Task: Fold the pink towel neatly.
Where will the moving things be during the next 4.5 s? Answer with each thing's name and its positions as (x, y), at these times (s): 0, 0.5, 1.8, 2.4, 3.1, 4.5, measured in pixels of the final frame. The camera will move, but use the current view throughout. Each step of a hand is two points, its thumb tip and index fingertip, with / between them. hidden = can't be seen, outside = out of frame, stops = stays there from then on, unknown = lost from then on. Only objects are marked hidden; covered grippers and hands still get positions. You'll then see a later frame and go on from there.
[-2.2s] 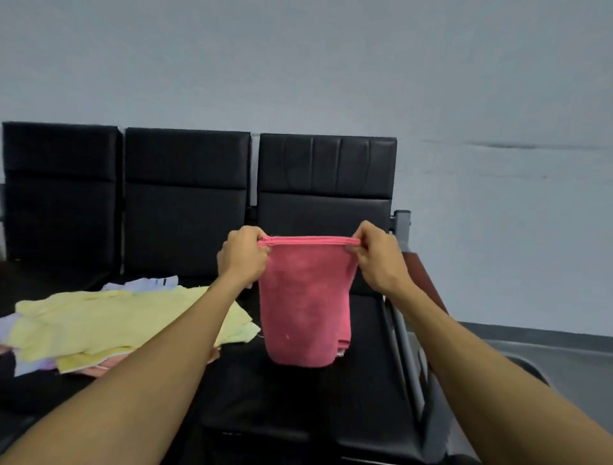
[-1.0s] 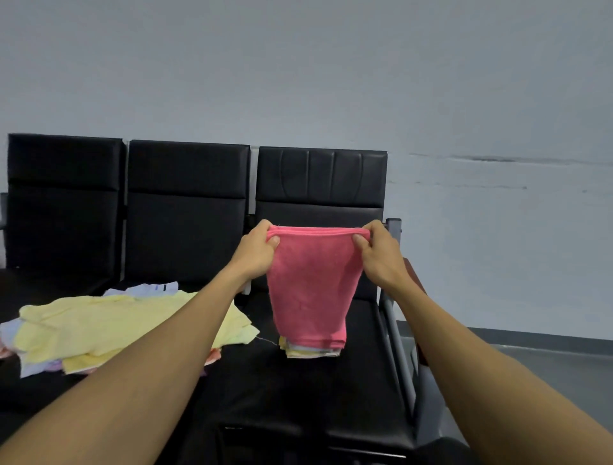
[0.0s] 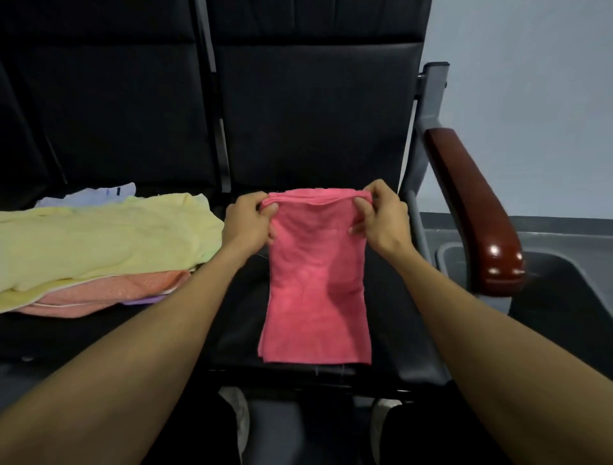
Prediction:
pink towel: (315, 280) (313, 304) (314, 306) (315, 303) (313, 302) (313, 219)
left hand: (272, 203)/(278, 213) (279, 292)/(278, 302) (286, 296)/(290, 267) (281, 301)/(284, 270) (295, 281)/(294, 267) (306, 213)/(301, 191)
right hand: (359, 195)/(362, 202) (360, 303)/(348, 300) (348, 304)/(344, 270) (352, 292)/(354, 270) (336, 281)/(343, 270) (320, 210)/(327, 193)

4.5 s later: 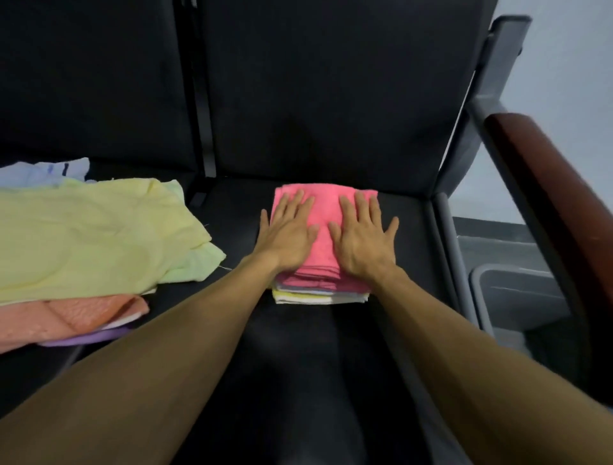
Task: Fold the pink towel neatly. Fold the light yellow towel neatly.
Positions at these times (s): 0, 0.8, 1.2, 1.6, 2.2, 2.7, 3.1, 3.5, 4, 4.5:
light yellow towel: (86, 238) (41, 234) (5, 239) (47, 273) (121, 273) (98, 284) (101, 296) (141, 282) (174, 296) (294, 303)
left hand: (314, 223)/(309, 192) (118, 282)/(99, 258) (140, 231)/(149, 235) (332, 299)/(327, 304) (250, 290)/(273, 285) (287, 287)/(290, 281) (301, 293)/(309, 297) (241, 276)/(260, 269) (243, 283)/(262, 274) (264, 284)/(278, 268)
right hand: (333, 221)/(345, 196) (144, 254)/(156, 254) (200, 219)/(198, 230) (340, 294)/(347, 310) (400, 268)/(386, 277) (332, 295)/(330, 299) (301, 307)/(310, 294) (362, 270)/(376, 280) (357, 274)/(357, 279) (353, 271)/(359, 269)

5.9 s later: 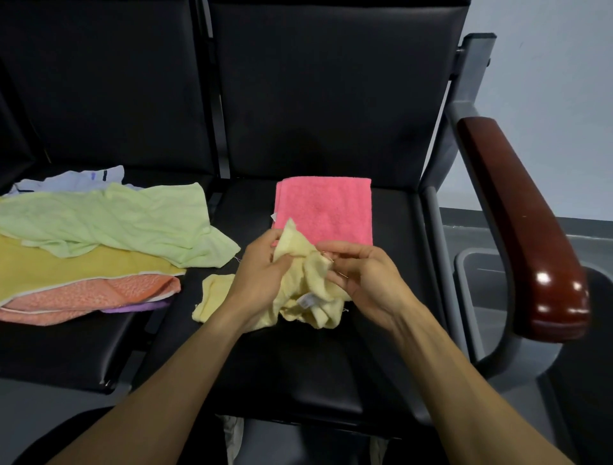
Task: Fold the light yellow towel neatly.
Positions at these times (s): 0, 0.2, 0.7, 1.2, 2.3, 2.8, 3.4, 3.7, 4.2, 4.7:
light yellow towel: (297, 283) (300, 289) (298, 290) (294, 298) (284, 294) (278, 289) (274, 288) (277, 285) (286, 289) (284, 290)
left hand: (289, 256)/(300, 241) (306, 270)/(316, 261) (302, 262)/(310, 259) (306, 249)/(316, 253) (239, 257)/(239, 263) (207, 256)/(210, 261) (198, 254)/(197, 264) (201, 255)/(204, 262) (203, 251)/(208, 255) (201, 251)/(205, 254)
right hand: (332, 267)/(316, 253) (324, 281)/(310, 263) (319, 268)/(320, 266) (318, 253)/(317, 267) (359, 307)/(369, 301) (365, 280)/(382, 292) (384, 285)/(385, 291) (389, 262)/(384, 275) (393, 294)/(390, 292) (399, 287)/(406, 288)

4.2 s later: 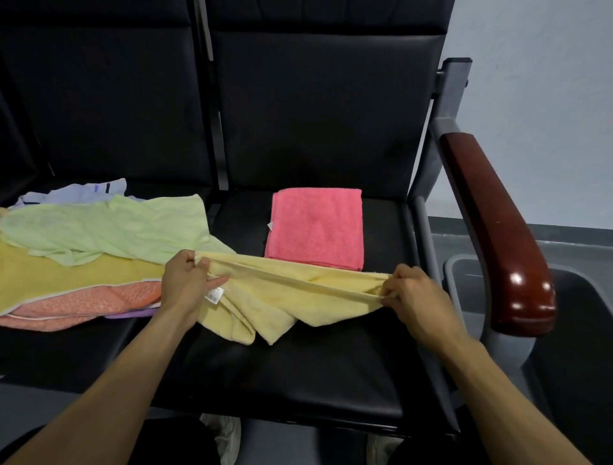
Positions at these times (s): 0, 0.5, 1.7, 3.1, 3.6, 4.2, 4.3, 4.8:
light yellow towel: (283, 292) (281, 294) (272, 219) (321, 344) (319, 346) (314, 354) (313, 352) (307, 353)
left hand: (203, 258)/(208, 262) (201, 258)/(205, 261) outside (205, 219)/(202, 234) (242, 251)/(242, 261) (300, 270)/(293, 274) (308, 272)/(299, 275) (306, 279)/(298, 275)
right hand: (383, 296)/(380, 295) (389, 290)/(395, 291) outside (464, 213)/(458, 221) (405, 244)/(398, 257) (330, 262)/(332, 273) (325, 263)/(328, 273) (308, 272)/(303, 279)

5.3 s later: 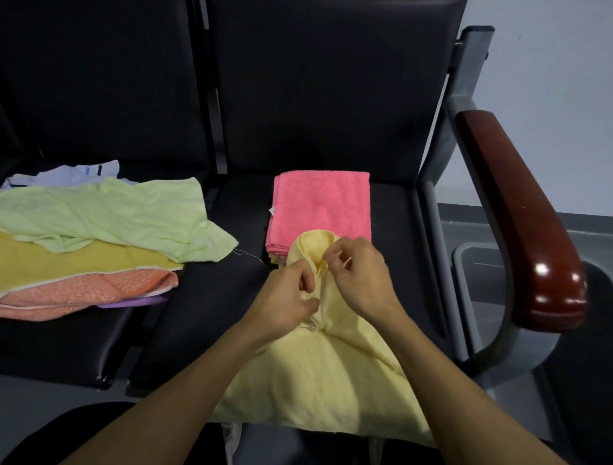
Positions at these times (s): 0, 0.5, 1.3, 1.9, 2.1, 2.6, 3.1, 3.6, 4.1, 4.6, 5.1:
light yellow towel: (316, 350) (326, 363) (305, 353) (301, 346) (303, 340) (297, 290) (281, 236) (342, 405) (318, 307) (317, 320) (319, 322)
left hand: (314, 301)/(308, 291) (312, 337)/(317, 328) (250, 259)/(262, 256) (258, 246)/(267, 241) (253, 243)/(264, 238) (168, 85)/(187, 93) unknown
right hand: (334, 253)/(324, 257) (364, 271)/(350, 261) (338, 275)/(350, 289) (351, 263)/(347, 258) (354, 261)/(358, 264) (439, 77)/(443, 91) unknown

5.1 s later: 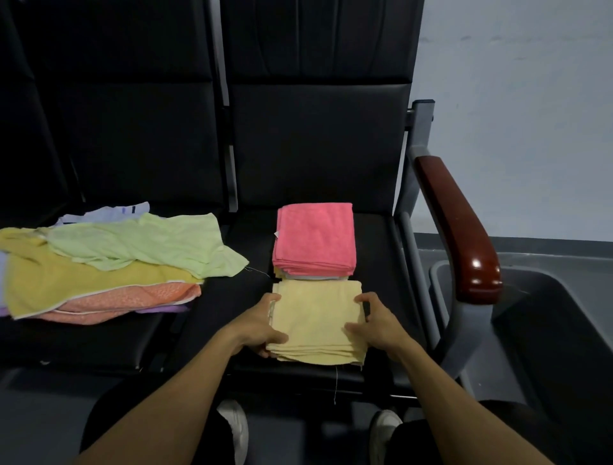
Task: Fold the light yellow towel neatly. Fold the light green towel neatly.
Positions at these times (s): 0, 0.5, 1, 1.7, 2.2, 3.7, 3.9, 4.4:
light yellow towel: (316, 321) (315, 322) (316, 324) (315, 326) (314, 280) (306, 227) stops
light green towel: (144, 243) (144, 243) (144, 243) (144, 243) (144, 243) (172, 245) (171, 245) (168, 253)
left hand: (286, 338)/(282, 300) (296, 306)/(294, 279) (307, 299)/(303, 279) (295, 297)/(280, 282) (288, 262)/(274, 242) (181, 275)/(183, 265) (196, 275)/(191, 258) (278, 246)/(277, 249)
right hand: (346, 329)/(355, 303) (342, 317)/(336, 294) (324, 302)/(334, 285) (346, 298)/(347, 289) (348, 252)/(348, 245) (221, 275)/(221, 258) (223, 263)/(222, 264) (293, 232)/(297, 248)

